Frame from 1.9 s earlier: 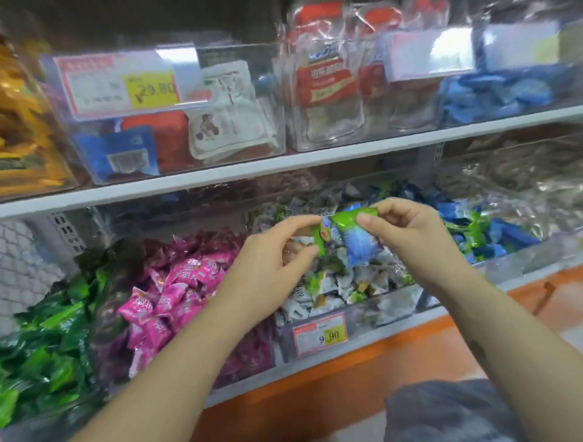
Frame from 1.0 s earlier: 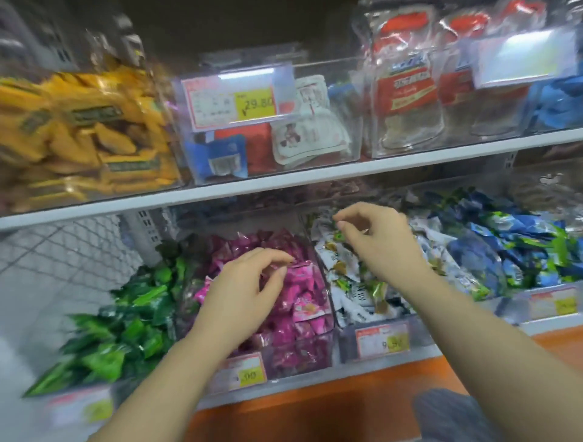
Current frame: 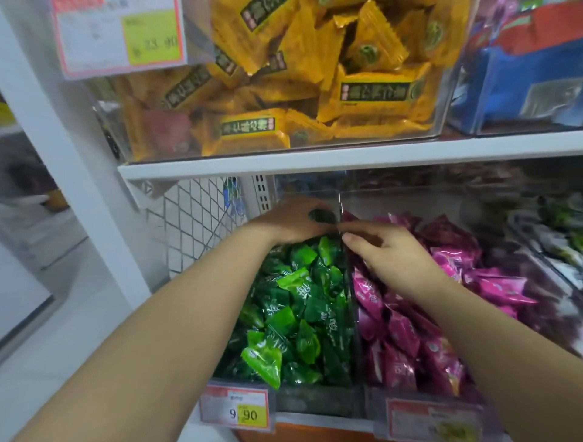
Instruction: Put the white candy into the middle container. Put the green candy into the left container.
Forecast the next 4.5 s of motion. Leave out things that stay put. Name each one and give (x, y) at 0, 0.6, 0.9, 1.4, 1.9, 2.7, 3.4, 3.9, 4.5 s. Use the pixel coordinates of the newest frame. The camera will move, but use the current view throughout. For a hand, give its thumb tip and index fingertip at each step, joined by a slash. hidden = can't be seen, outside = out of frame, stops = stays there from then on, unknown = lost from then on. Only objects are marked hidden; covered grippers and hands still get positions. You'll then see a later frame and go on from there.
pink wrapped candy: hidden hidden hidden (293, 239) (296, 227) (381, 255) stops
pink wrapped candy: hidden (329, 233) (329, 233) (329, 233) (329, 233) (329, 233) (320, 234) (344, 231) (387, 228)
left hand: (340, 227)/(341, 219) (315, 257)/(317, 238) (299, 260)/(295, 242) (287, 248)/(263, 248) (303, 213)/(297, 219) (329, 227)/(335, 223) (312, 222)/(313, 228) (324, 229)/(326, 230) (362, 191)/(366, 194)
right hand: (345, 232)/(333, 228) (344, 235)/(332, 224) (346, 236)/(332, 223) (344, 236)/(331, 223) (345, 236)/(331, 226) (387, 215)/(380, 202) (378, 223)/(368, 217) (379, 224)/(369, 220) (418, 201)/(407, 198)

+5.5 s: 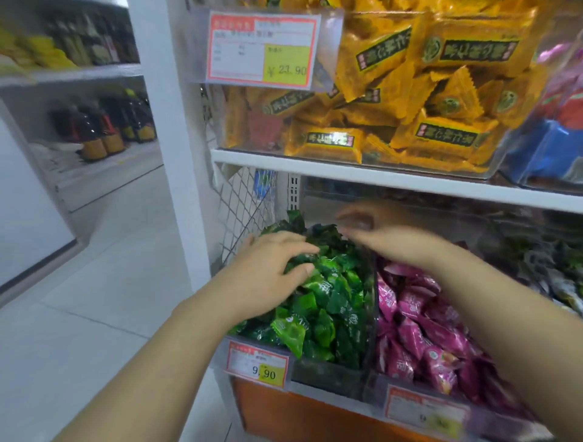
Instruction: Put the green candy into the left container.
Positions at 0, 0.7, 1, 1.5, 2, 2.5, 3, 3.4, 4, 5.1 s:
white wrapped candy: hidden hidden hidden (301, 227) (318, 260) (476, 330) outside hidden hidden hidden
blue and green wrapped candy: hidden hidden hidden hidden (309, 235) (435, 309) outside outside outside hidden
left hand: (316, 260)/(327, 242) (288, 277)/(302, 260) (288, 279)/(302, 262) (287, 277)/(302, 260) (314, 274)/(307, 215) (477, 346)/(451, 304) outside outside outside (371, 263)/(392, 270)
right hand: (333, 228)/(328, 219) (298, 241)/(317, 240) (305, 242)/(310, 237) (306, 229)/(308, 226) (327, 262)/(322, 249) (489, 327)/(471, 302) outside outside outside (412, 248)/(402, 239)

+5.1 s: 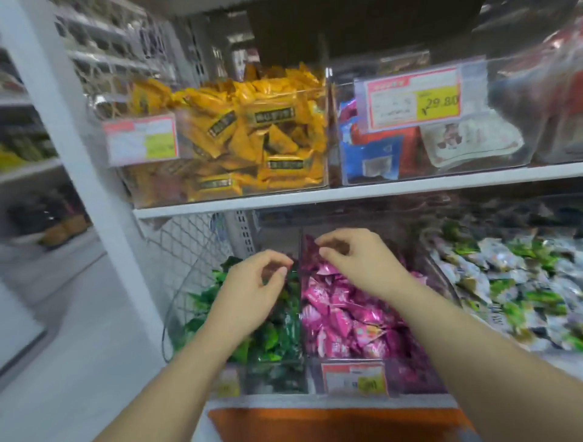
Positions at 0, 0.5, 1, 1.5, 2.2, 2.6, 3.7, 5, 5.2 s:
left hand: (287, 268)/(298, 268) (298, 252)/(300, 242) (282, 278)/(286, 269) (255, 276)/(257, 273) (266, 286)/(274, 278) (247, 280)/(255, 274) (263, 274)/(266, 266) (281, 287)/(279, 270) (280, 285)/(281, 272)
right hand: (318, 248)/(312, 244) (297, 245)/(290, 250) (296, 244)/(287, 249) (294, 246)/(286, 251) stops

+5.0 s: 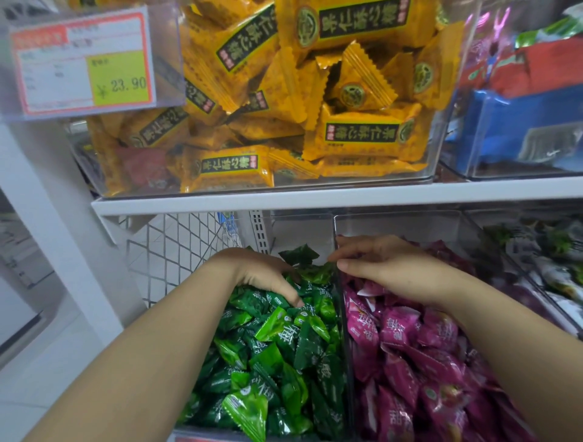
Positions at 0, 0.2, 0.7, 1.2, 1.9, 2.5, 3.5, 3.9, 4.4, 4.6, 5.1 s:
white wrapped candy: hidden hidden hidden (275, 233) (556, 316) hidden hidden hidden hidden hidden hidden
left hand: (307, 305)/(301, 278) (306, 302)/(304, 282) (314, 288)/(306, 279) (291, 234)/(292, 219) (522, 297)/(516, 299) (402, 309)/(411, 306) (328, 339)/(335, 301) (291, 302)/(300, 284) (316, 286)/(327, 270) (337, 348)/(334, 313) (296, 328)/(308, 298)
right hand: (332, 262)/(324, 260) (332, 262)/(323, 259) (333, 261)/(324, 257) (336, 265)/(327, 254) (541, 320)/(547, 286) outside (357, 307)/(330, 308) (363, 305)/(330, 310) (351, 296)/(324, 299) (350, 297)/(325, 303) (348, 304)/(325, 306)

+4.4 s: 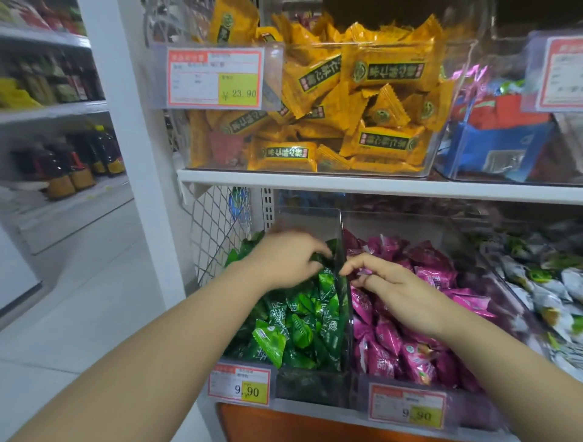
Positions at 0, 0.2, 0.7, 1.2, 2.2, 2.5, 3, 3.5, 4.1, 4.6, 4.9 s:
left hand: (325, 263)/(334, 252) (338, 313)/(336, 289) (304, 298)/(313, 277) (325, 277)/(325, 261) (318, 263)/(324, 260) (333, 366)/(336, 349) (314, 328)/(325, 308) (306, 281)/(314, 260) (318, 349)/(327, 334) (278, 334)/(285, 327) (295, 334)/(294, 325)
right hand: (355, 270)/(335, 268) (355, 271)/(335, 271) (353, 275)/(335, 273) (354, 273)/(335, 273) (352, 275)/(335, 274) (351, 278)/(335, 277) (355, 279)/(337, 275) (351, 281)/(334, 277) (348, 280)/(333, 274) (357, 281)/(339, 273) (358, 282)/(340, 273)

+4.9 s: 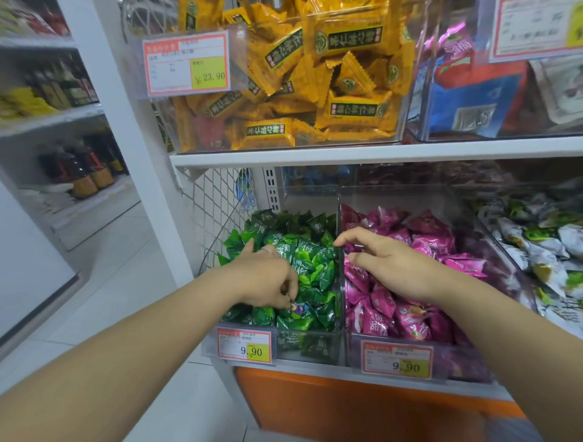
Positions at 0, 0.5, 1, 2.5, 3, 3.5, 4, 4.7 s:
blue wrapped candy: (298, 310) (298, 310) (297, 312) outside outside hidden hidden hidden
left hand: (295, 302)/(295, 295) (296, 304)/(280, 305) (296, 309)/(277, 289) (545, 249)/(562, 230) outside outside (340, 248)/(359, 239) (189, 286)/(199, 282)
right hand: (348, 250)/(331, 243) (342, 255)/(326, 246) (346, 255)/(331, 245) outside outside outside (455, 235)/(436, 230) (240, 317)/(212, 294)

